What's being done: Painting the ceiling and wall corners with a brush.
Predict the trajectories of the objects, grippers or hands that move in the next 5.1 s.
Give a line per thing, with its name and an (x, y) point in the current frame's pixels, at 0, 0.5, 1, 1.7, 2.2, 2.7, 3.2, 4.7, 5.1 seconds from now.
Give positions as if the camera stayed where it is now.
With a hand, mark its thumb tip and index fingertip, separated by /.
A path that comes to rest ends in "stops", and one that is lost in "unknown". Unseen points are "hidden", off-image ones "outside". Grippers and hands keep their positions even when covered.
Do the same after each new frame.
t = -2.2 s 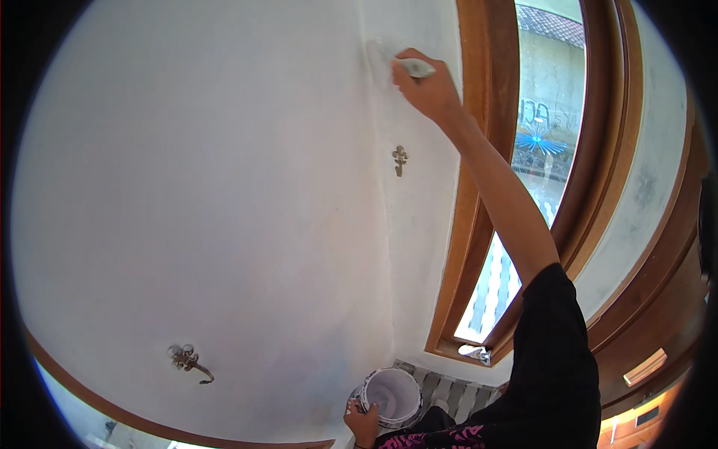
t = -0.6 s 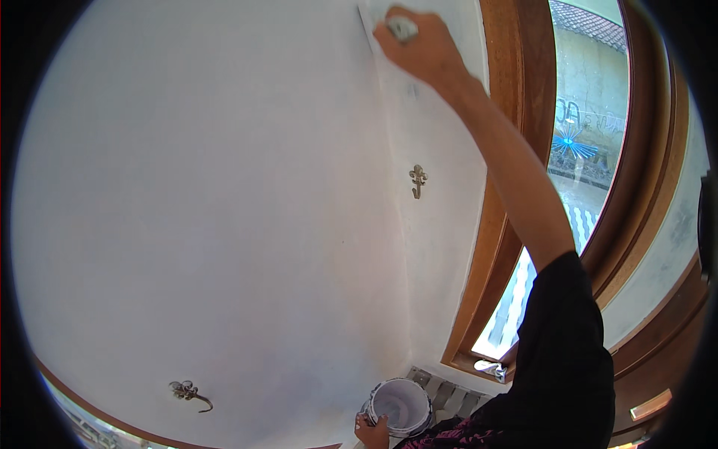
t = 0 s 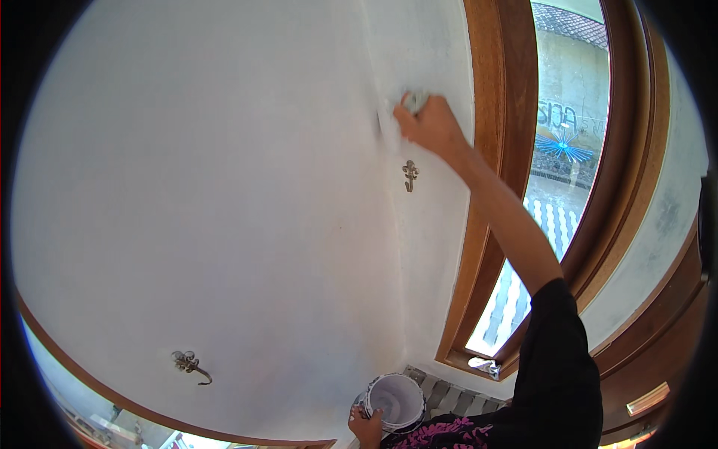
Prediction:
wide white paintbrush: (399, 112) (377, 42) (397, 215) (417, 314) (403, 267) (402, 185) (406, 315) (395, 323) (394, 279)
small paint bucket: (393, 403) (386, 406) (383, 410) (372, 417) (362, 425) (365, 426) (357, 435) (354, 443) (360, 436)
left hand: (379, 410)/(365, 413) (370, 412)/(357, 416) (371, 413)/(352, 408) (360, 427)/(344, 427) (349, 438)/(335, 440) (348, 435)/(334, 436) (341, 445)/(330, 443) (334, 447)/(325, 445) (336, 439)/(325, 441)
right hand: (400, 109)/(410, 122) (374, 40)/(385, 46) (396, 224)/(404, 225) (426, 306)/(421, 311) (410, 260)/(407, 267) (427, 189)/(416, 180) (417, 316)/(412, 312) (398, 320)/(395, 319) (405, 277)/(400, 274)

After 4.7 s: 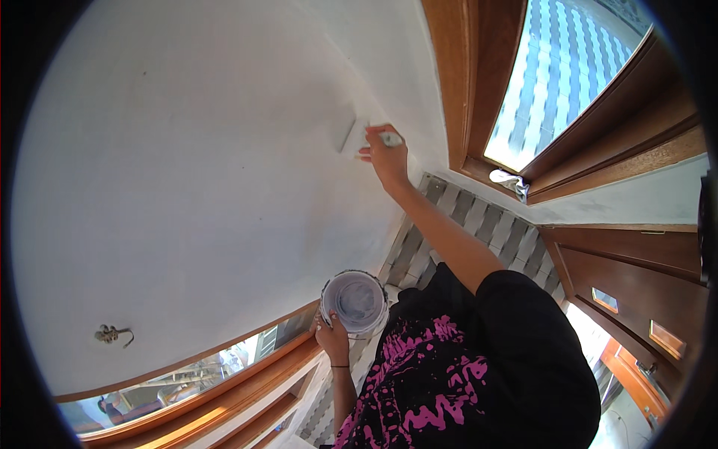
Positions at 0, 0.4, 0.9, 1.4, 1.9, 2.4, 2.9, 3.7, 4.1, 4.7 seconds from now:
wide white paintbrush: (367, 138) (308, 83) (365, 154) (394, 269) (389, 264) (386, 259) (404, 257) (353, 147) (353, 140) (307, 94)
small paint bucket: (355, 302) (353, 298) (351, 292) (357, 282) (366, 275) (368, 268) (367, 259) (353, 277) stops
left hand: (332, 313)/(324, 310) (326, 308)/(318, 310) (323, 301)/(314, 297) (347, 288)/(328, 280) (367, 281)/(347, 271) (362, 276)/(344, 269) (346, 273)/(335, 271) (333, 293)/(325, 290) stops
right hand: (370, 134)/(367, 133) (323, 73)/(317, 71) (376, 148)/(371, 142) (408, 261)/(400, 260) (379, 265)/(382, 259) (390, 263)/(386, 259) (424, 253)/(416, 248) (369, 147)/(363, 136) (366, 136)/(360, 128) (327, 87)/(316, 81)

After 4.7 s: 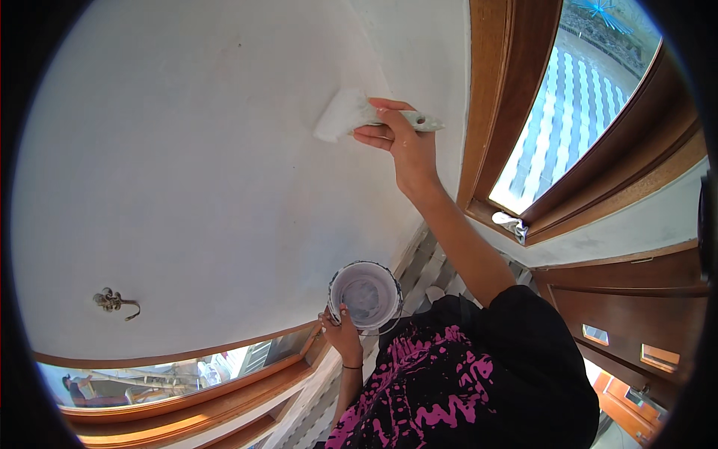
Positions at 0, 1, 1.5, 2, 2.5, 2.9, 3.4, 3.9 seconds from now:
wide white paintbrush: (366, 114) (368, 121) (375, 166) (372, 184) (291, 62) (372, 173) (388, 164) (322, 75)
left hand: (343, 308)/(334, 304) (343, 310)/(339, 310) (343, 310)/(337, 310) (344, 313)/(334, 311) (342, 313)/(334, 311) (340, 321)/(333, 319) (335, 318)/(327, 317) (335, 317)/(316, 309)
right hand: (385, 112)/(374, 105) (380, 113)/(375, 110) (390, 171)/(386, 168) (376, 176)/(374, 175) (330, 60)/(322, 58) (390, 180)/(385, 175) (394, 157)/(393, 158) (341, 56)/(333, 62)

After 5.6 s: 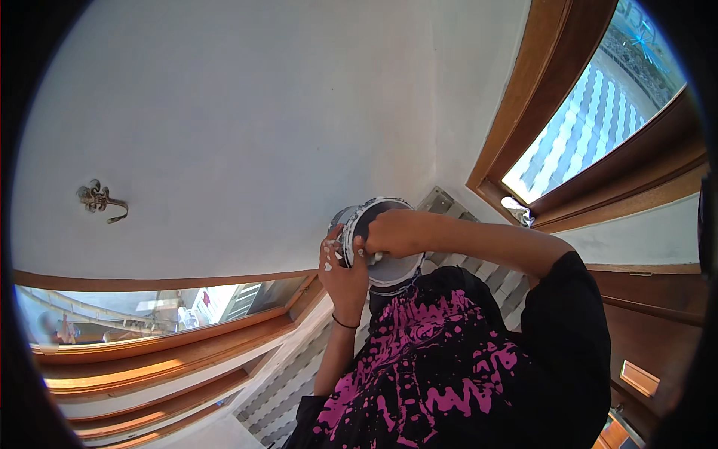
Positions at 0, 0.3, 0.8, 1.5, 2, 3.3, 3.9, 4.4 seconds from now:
wide white paintbrush: (374, 255) (373, 253) (376, 249) (401, 222) (414, 224) (442, 108) (446, 84) (440, 112)
right hand: (389, 252)/(385, 249) (383, 255)/(379, 246) (382, 256)/(375, 251) (415, 213)/(410, 208) (434, 210)/(428, 210) (461, 109)/(454, 108) (465, 86)/(462, 86) (457, 111)/(455, 113)

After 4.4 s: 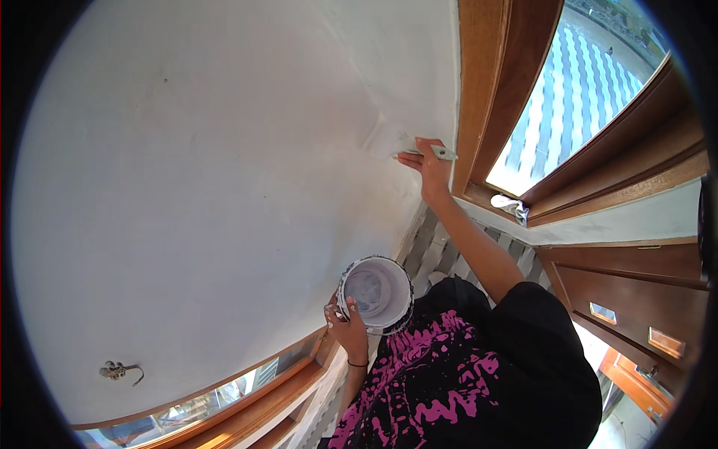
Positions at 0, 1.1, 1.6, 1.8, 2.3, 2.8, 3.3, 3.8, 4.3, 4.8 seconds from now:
wide white paintbrush: (404, 145) (402, 144) (383, 106) (383, 66) (404, 146) (384, 104) (392, 117) (401, 166) (365, 58) (393, 163)
small paint bucket: (375, 294) (372, 300) (373, 299) (371, 299) (373, 300) (374, 308) (372, 307) (371, 303) (367, 309) (365, 315)
left hand: (351, 299)/(339, 297) (350, 315)/(339, 312) (352, 315)/(339, 315) (351, 317)/(339, 316) (353, 318)/(339, 318) (355, 326)/(342, 327) (353, 325)/(339, 329) (350, 323)/(335, 324) (349, 328)/(335, 329) (348, 334)/(334, 334)
right hand: (421, 139)/(419, 140) (419, 141)/(419, 142) (389, 93)/(390, 98) (394, 57)/(393, 54) (417, 150)/(418, 146) (391, 96)/(388, 97) (414, 127)/(415, 122) (408, 162)/(407, 161) (387, 64)/(387, 60) (408, 168)/(410, 164)

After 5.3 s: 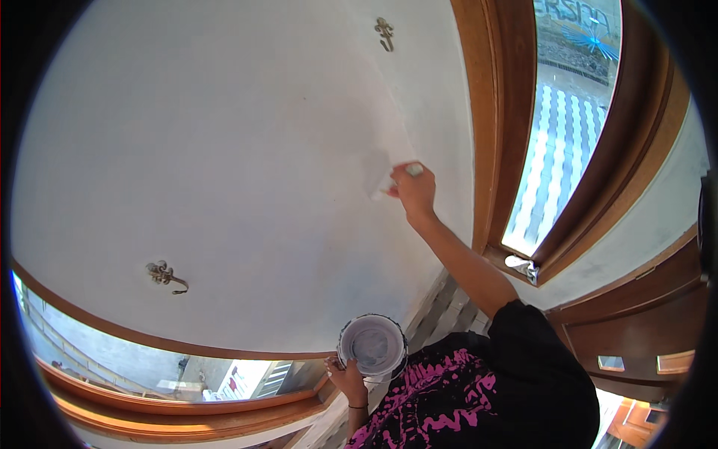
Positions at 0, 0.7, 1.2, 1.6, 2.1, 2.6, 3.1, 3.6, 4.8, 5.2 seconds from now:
wide white paintbrush: (390, 180) (394, 188) (398, 221) (329, 117) (384, 206) (446, 284) (475, 376) (484, 413) (485, 432) (455, 418)
small paint bucket: (371, 347) (375, 344) (376, 346) (375, 346) (375, 357) (399, 387) (443, 426) (444, 432) (450, 442) (454, 435)
left hand: (352, 360)/(341, 360) (355, 358)/(345, 358) (358, 361)/(347, 359) (355, 361)/(344, 359) (358, 373)/(348, 375) (384, 404)/(371, 404) (426, 441)/(412, 442) (432, 442)/(413, 440) outside (455, 447)/(438, 444)
right hand: (395, 174)/(395, 172) (411, 196)/(412, 194) (403, 219)/(404, 216) (350, 118)/(354, 115) (398, 213)/(401, 213) (458, 284)/(460, 279) (495, 367)/(494, 362) (500, 405)/(497, 401) (488, 433)/(488, 431) (448, 422)/(447, 412)

